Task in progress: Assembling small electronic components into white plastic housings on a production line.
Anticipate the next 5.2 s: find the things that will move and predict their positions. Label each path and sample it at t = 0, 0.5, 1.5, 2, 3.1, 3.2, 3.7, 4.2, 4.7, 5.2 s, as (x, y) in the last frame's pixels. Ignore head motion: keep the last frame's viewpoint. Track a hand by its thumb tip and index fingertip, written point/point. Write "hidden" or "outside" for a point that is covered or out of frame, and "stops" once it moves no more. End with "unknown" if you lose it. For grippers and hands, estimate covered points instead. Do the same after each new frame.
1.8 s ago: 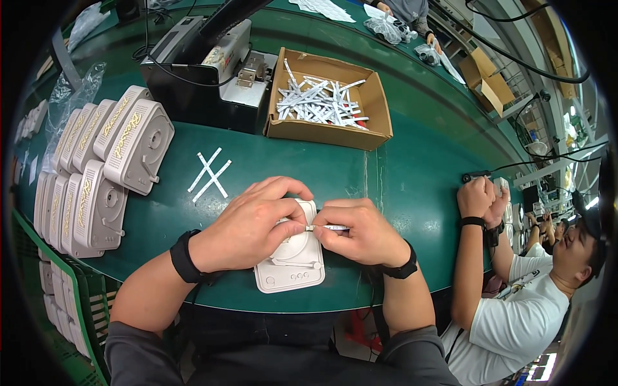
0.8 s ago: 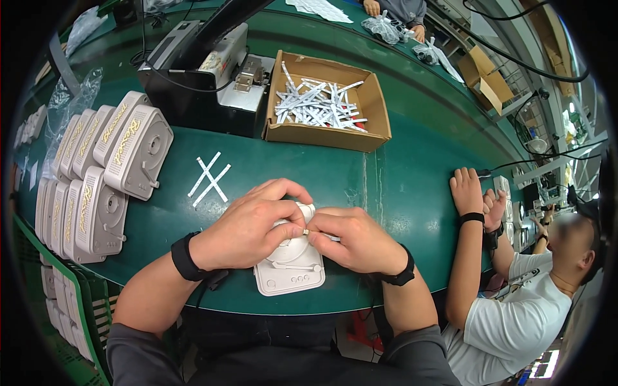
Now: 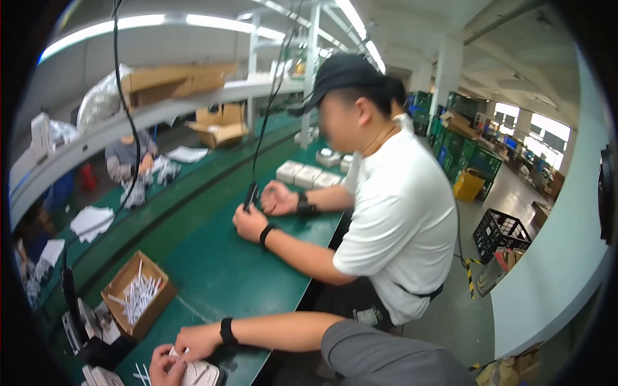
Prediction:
white record-player-style plastic housing: (196, 372) (198, 371) (230, 363) (229, 361) (212, 368) (211, 369) (218, 376) (213, 356) (241, 247) (241, 247)
thin white ribbon cable: hidden hidden hidden (199, 344) (196, 340) (196, 340) (197, 339) (188, 322) (243, 232) (243, 232)
left hand: (183, 369)/(181, 367) (184, 360)/(184, 361) (194, 360)/(194, 359) (194, 360)/(192, 358) (179, 353)/(182, 353) (179, 353)/(182, 353) (188, 362)/(185, 350) (180, 359)/(172, 344) (184, 358)/(177, 348) outside
right hand: (188, 359)/(190, 357) (187, 356)/(192, 355) (196, 358)/(201, 353) (197, 351)/(196, 348) outside outside outside/(195, 380) (220, 377)/(206, 354) (220, 316)/(208, 293) (189, 361)/(185, 355)

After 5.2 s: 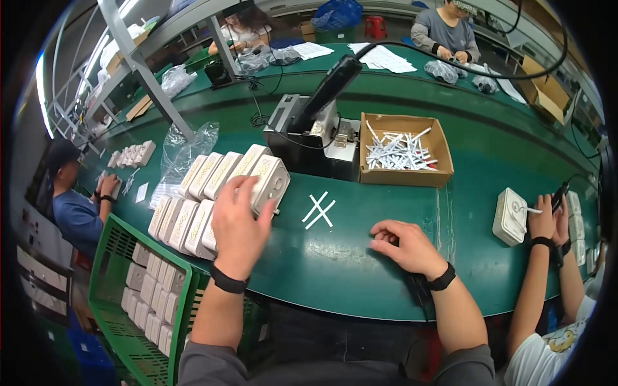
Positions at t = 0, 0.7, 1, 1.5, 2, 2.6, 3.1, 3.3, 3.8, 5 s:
white record-player-style plastic housing: (269, 185) (325, 241) (379, 231) (384, 233) (389, 234) (391, 234) (382, 237) (381, 237) (390, 236) (381, 242)
thin white ribbon cable: (321, 214) (321, 214) (321, 214) (337, 213) (354, 212) (415, 200) (419, 201) (405, 205) (408, 206) (395, 212)
left hand: (270, 203)/(258, 183) (302, 226)/(299, 212) (351, 242)/(349, 235) (325, 200)/(326, 195) (342, 194)/(343, 195) (389, 248)/(380, 210) (370, 270)/(386, 233) (385, 247)/(385, 231) (385, 234)/(383, 234) (380, 243)/(381, 234)
right hand: (373, 243)/(375, 233) (378, 231)/(375, 235) (399, 210)/(396, 215) (407, 207)/(407, 209) (412, 206)/(416, 199) (410, 206)/(411, 198) (415, 206)/(415, 207) (408, 206)/(409, 205) (409, 209)/(410, 209) (398, 214)/(396, 212)

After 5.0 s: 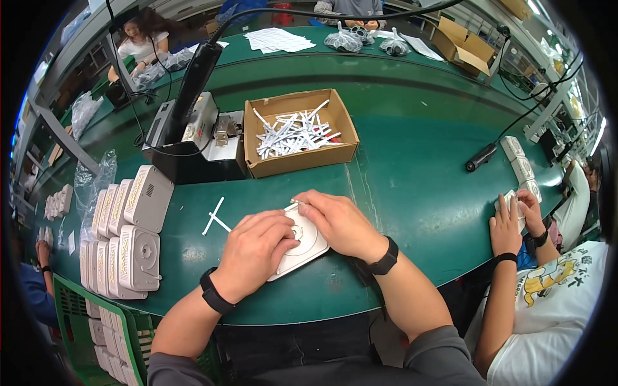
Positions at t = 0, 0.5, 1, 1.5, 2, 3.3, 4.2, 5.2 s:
white record-player-style plastic housing: (293, 240) (288, 242) (278, 234) (287, 231) (289, 231) (297, 230) (281, 229) (279, 225)
thin white ribbon cable: (300, 204) (298, 206) (302, 203) (306, 200) (322, 229) hidden hidden hidden
left hand: (293, 242)/(290, 232) (289, 243)/(286, 234) (279, 241)/(275, 233) (285, 238)/(284, 229) (290, 242)/(291, 234) (290, 238)/(287, 232) (270, 236)/(271, 231) (267, 236)/(266, 231)
right hand: (304, 206)/(302, 203) (306, 212)/(308, 210) (307, 219)/(308, 215) (312, 205)/(305, 197) (313, 229)/(316, 232) (309, 245)/(312, 243) (285, 242)/(291, 243) (283, 243)/(288, 241)

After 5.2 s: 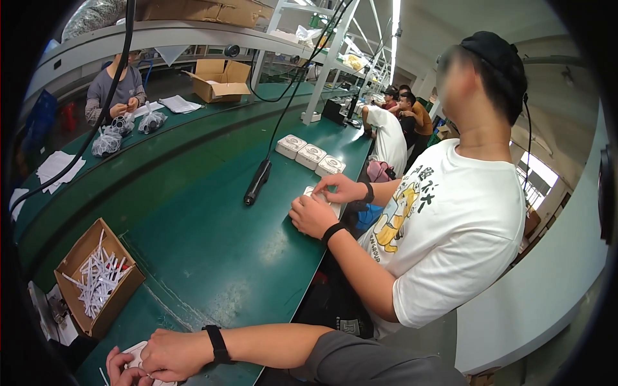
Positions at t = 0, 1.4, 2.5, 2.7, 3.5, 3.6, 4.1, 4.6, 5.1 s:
white record-player-style plastic housing: (145, 364) (168, 357) (178, 351) (177, 352) (181, 348) (183, 346) (169, 360) (153, 373) (142, 363)
left hand: (146, 378)/(142, 375) (159, 377)/(155, 375) (163, 375)/(160, 375) (162, 375)/(159, 376) (162, 374)/(158, 374) (162, 374)/(158, 374) (161, 376)/(151, 373) (147, 382)/(143, 380) (144, 382)/(140, 382)
right hand: (160, 376)/(162, 371) (171, 369)/(164, 367) (169, 370)/(165, 369) (171, 370)/(165, 366) (170, 371)/(169, 370) (170, 371)/(168, 370) (171, 373)/(167, 371) (162, 381)/(164, 379) (151, 376)/(154, 373)

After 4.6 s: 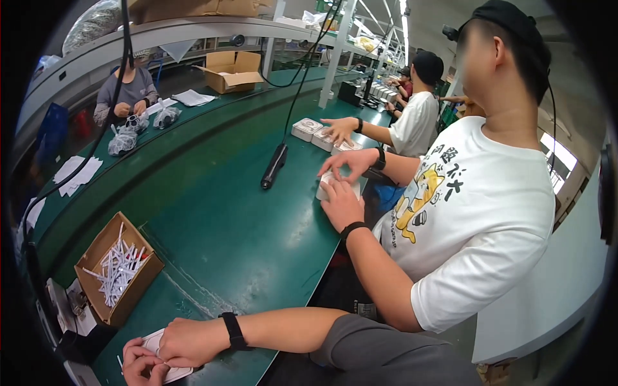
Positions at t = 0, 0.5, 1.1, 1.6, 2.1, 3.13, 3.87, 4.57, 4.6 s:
white record-player-style plastic housing: (166, 355) (157, 346) hidden hidden hidden (226, 218) stops
left hand: (162, 366)/(158, 364) (159, 366)/(155, 366) (150, 348)/(149, 344) (123, 332)/(124, 325) (123, 334)/(127, 327) (144, 352)/(140, 346) unknown
right hand: (176, 364)/(178, 362) (166, 360)/(170, 357) (149, 341)/(152, 332) (170, 367)/(148, 331) (181, 361)/(158, 327) (158, 323)/(165, 313) (176, 328)/(180, 318) (125, 363)/(123, 356) (125, 362)/(123, 354)

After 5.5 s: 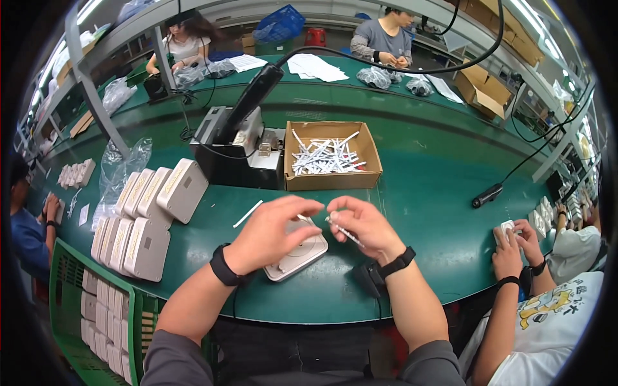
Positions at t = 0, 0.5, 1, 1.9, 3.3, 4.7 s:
white record-player-style plastic housing: (295, 252) (295, 252) (295, 252) (295, 252) (303, 238) (303, 237)
thin white ribbon cable: (346, 233) (325, 245) (316, 238) (314, 247) (326, 219) (326, 234)
left hand: (313, 229)/(316, 209) (306, 241)/(308, 229) (303, 239)/(303, 232) (295, 234)/(292, 231) (306, 248)/(310, 239) (310, 243)/(310, 240)
right hand: (333, 213)/(329, 210) (314, 231)/(312, 227) (314, 238)/(308, 241) (312, 247)/(306, 255) (326, 221)/(326, 220) (329, 237)/(326, 231)

